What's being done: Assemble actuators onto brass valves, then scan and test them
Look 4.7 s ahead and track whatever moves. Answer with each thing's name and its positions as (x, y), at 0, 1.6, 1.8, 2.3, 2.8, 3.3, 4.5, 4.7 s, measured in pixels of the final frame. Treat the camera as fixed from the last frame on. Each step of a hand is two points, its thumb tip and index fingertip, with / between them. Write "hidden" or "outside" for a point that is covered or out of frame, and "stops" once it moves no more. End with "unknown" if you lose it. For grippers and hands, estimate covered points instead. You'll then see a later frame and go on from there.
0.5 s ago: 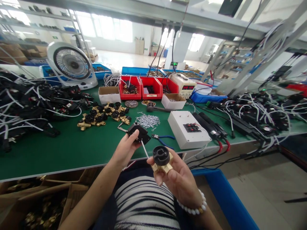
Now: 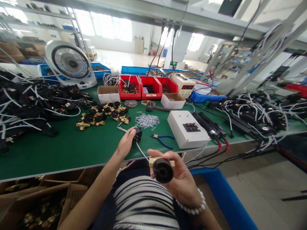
brass valve with black collar: (163, 169) (129, 160) (133, 161) (150, 166) stops
L-shaped metal tool: (121, 128) hidden (131, 116) (162, 159) (157, 165) (156, 165) (162, 163) (158, 164)
left hand: (134, 128)/(136, 127) (136, 166)/(136, 149) (139, 167)/(140, 151) (156, 172)/(158, 159) (155, 176)/(158, 162) (157, 174)/(157, 164) (156, 173)/(157, 160) (157, 172)/(157, 161)

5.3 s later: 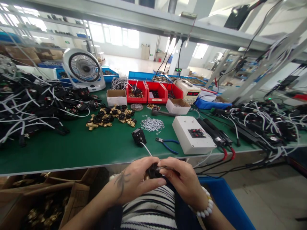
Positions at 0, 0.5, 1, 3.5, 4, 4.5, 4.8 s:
brass valve with black collar: (153, 171) (151, 173) (154, 170) hidden hidden (165, 154) (170, 149)
L-shaped metal tool: (163, 168) (160, 171) (164, 172) (129, 139) stops
left hand: (163, 180)/(162, 166) (162, 182)/(161, 177) (163, 182)/(164, 164) (154, 111)/(153, 114) (161, 128)/(161, 121) (154, 108)/(152, 113) (153, 143)/(159, 143)
right hand: (160, 168)/(157, 169) (159, 170)/(155, 171) (169, 173)/(163, 170) unknown

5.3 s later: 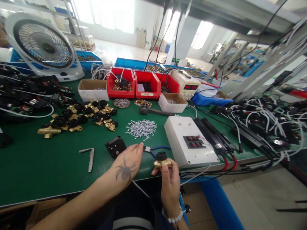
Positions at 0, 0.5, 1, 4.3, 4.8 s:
brass valve with black collar: (163, 161) (162, 161) (163, 161) (160, 164) (145, 166)
black actuator with white cable: (116, 147) (116, 147) (116, 147) (116, 147) (122, 146)
left hand: (135, 157)/(146, 146) (134, 156)/(141, 146) (130, 156)/(139, 144) unknown
right hand: (165, 162)/(162, 161) (165, 163)/(162, 162) (166, 162)/(162, 161) (165, 171)/(157, 162) (152, 173)/(146, 166)

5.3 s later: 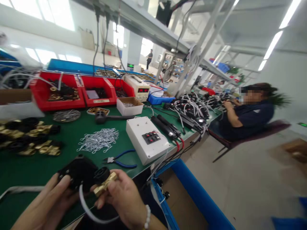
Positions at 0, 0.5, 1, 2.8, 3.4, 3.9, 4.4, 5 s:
brass valve with black collar: (104, 181) (101, 188) (99, 192) (92, 179) (92, 179) (92, 180) (99, 191) (100, 191)
black actuator with white cable: (77, 168) (79, 163) (82, 168) (86, 167) (86, 168) (86, 168) (95, 173) (97, 172)
right hand: (110, 185)/(107, 176) (104, 188)/(101, 173) (103, 191)/(99, 178) unknown

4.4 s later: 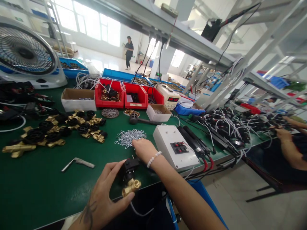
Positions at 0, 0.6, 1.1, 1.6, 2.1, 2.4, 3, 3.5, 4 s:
brass valve with black collar: (131, 185) (132, 186) (131, 185) (131, 186) (132, 173) stops
black actuator with white cable: (130, 168) (131, 168) (130, 168) (129, 169) (129, 160) stops
small silver wire clip: hidden hidden (141, 133) (147, 134) (137, 154) (133, 161) hidden hidden (132, 162)
small silver wire clip: hidden hidden hidden hidden hidden hidden hidden (143, 139) (137, 155)
left hand: (129, 187)/(125, 162) (129, 188)/(126, 163) (128, 187)/(126, 162) (128, 186)/(125, 162) (132, 174)/(127, 153) (133, 177)/(129, 154) stops
right hand: (131, 151)/(133, 147) (132, 145)/(134, 141) (138, 136)/(138, 132) (145, 134)/(145, 135) (141, 153)/(139, 150) (140, 152)/(135, 152) (139, 141)/(141, 139) (141, 139)/(141, 139) (139, 151)/(136, 152)

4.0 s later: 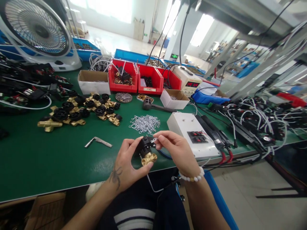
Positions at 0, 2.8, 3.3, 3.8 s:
blue-handled cutting pliers: (163, 153) (179, 148) (175, 149) (173, 148)
small silver wire clip: (154, 140) hidden hidden (146, 144)
right hand: (157, 136)/(153, 136) (167, 148)/(165, 147) (165, 149)/(163, 146) (163, 151)/(161, 146)

